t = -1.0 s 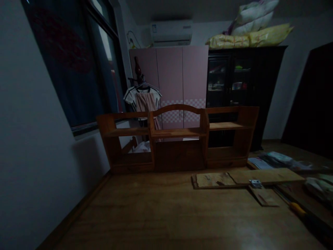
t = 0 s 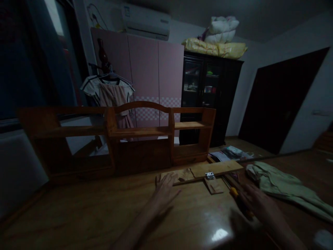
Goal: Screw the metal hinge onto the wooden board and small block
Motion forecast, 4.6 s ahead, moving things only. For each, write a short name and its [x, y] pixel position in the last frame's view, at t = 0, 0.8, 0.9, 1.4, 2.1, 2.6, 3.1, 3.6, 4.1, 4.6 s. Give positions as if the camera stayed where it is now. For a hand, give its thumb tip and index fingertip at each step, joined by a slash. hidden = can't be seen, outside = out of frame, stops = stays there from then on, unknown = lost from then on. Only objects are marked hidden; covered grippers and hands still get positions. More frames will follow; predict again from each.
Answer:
wooden board with metal hinge and small block: [202, 172] [198, 174] [184, 176] [147, 184] [144, 185] [142, 188] [144, 186] stops
yellow and black screwdriver: [237, 196] [238, 197] [238, 196] [238, 196] [229, 184] [161, 162] [151, 166] stops
left hand: [181, 193]/[179, 177] [189, 184]/[182, 166] [173, 187]/[169, 169] [133, 197]/[134, 177] [145, 188]/[146, 179] [151, 188]/[151, 186] stops

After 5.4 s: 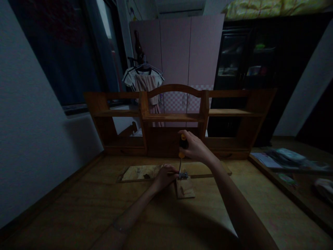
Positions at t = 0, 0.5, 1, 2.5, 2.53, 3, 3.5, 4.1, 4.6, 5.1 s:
right hand: [182, 148]/[179, 135] [178, 146]/[176, 131] [178, 146]/[176, 134] [178, 147]/[176, 135] [177, 147]/[176, 134] [178, 145]/[177, 134] [179, 145]/[178, 134] [179, 146]/[176, 132] [179, 143]/[178, 130] [180, 141]/[181, 131]

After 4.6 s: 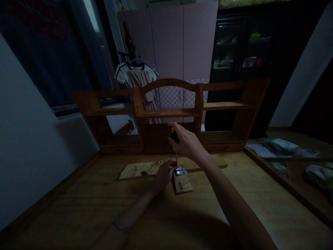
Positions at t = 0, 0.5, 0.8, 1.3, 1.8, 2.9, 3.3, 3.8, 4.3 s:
yellow and black screwdriver: [176, 147] [177, 145] [177, 144] [192, 129] [200, 128] [186, 145] stops
left hand: [176, 167]/[176, 165] [176, 166]/[177, 164] [176, 167]/[176, 161] [142, 158]/[142, 158] [118, 159]/[117, 160] [183, 168]/[183, 162] [183, 168]/[183, 164] stops
right hand: [171, 139]/[170, 126] [173, 137]/[173, 127] [173, 136]/[174, 127] [194, 119]/[198, 109] [202, 117]/[207, 106] [183, 139]/[185, 131] [182, 139]/[185, 131] [179, 140]/[182, 133] [181, 139]/[180, 134]

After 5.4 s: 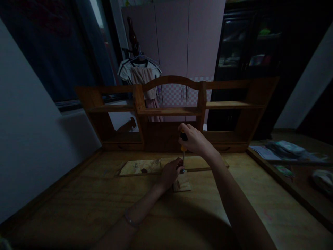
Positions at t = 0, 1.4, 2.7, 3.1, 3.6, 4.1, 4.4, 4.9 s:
yellow and black screwdriver: [184, 146] [183, 145] [203, 120] [189, 140] [180, 147] [178, 148] stops
left hand: [183, 168]/[183, 165] [181, 166]/[184, 164] [118, 156]/[118, 154] [181, 177]/[181, 169] [178, 175]/[176, 170] stops
right hand: [181, 139]/[180, 131] [182, 138]/[179, 128] [208, 115]/[217, 99] [191, 135]/[192, 125] [181, 143]/[181, 134] [180, 143]/[179, 134] stops

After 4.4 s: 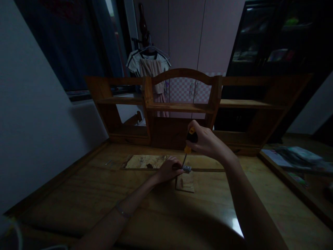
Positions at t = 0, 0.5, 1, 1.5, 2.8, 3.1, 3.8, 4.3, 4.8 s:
right hand: [190, 141]/[190, 132] [189, 141]/[189, 133] [186, 142]/[186, 132] [187, 142]/[186, 132] [182, 141]/[182, 132] [183, 142]/[182, 134] [184, 142]/[181, 134] [182, 140]/[183, 133] [185, 141]/[181, 135]

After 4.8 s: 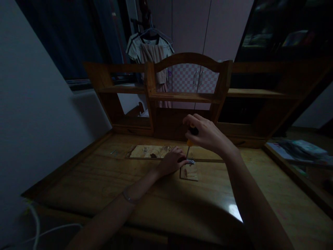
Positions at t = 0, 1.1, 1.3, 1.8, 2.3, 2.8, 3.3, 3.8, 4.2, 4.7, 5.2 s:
yellow and black screwdriver: [190, 140] [190, 141] [191, 141] [190, 140] [192, 132] [210, 121] [215, 122] [202, 138] stops
left hand: [190, 163]/[185, 161] [189, 163]/[185, 161] [189, 163]/[185, 160] [189, 163]/[185, 160] [186, 155]/[185, 154] [163, 141]/[160, 142] [138, 141]/[137, 141] [195, 168]/[192, 162] [194, 162]/[190, 160] [193, 162]/[190, 160] [192, 160]/[188, 158]
right hand: [189, 132]/[185, 125] [188, 133]/[185, 126] [186, 129]/[188, 128] [186, 130]/[185, 122] [193, 121]/[192, 110] [217, 107]/[221, 95] [223, 106]/[226, 97] [200, 128]/[201, 122] [200, 126]/[202, 121] stops

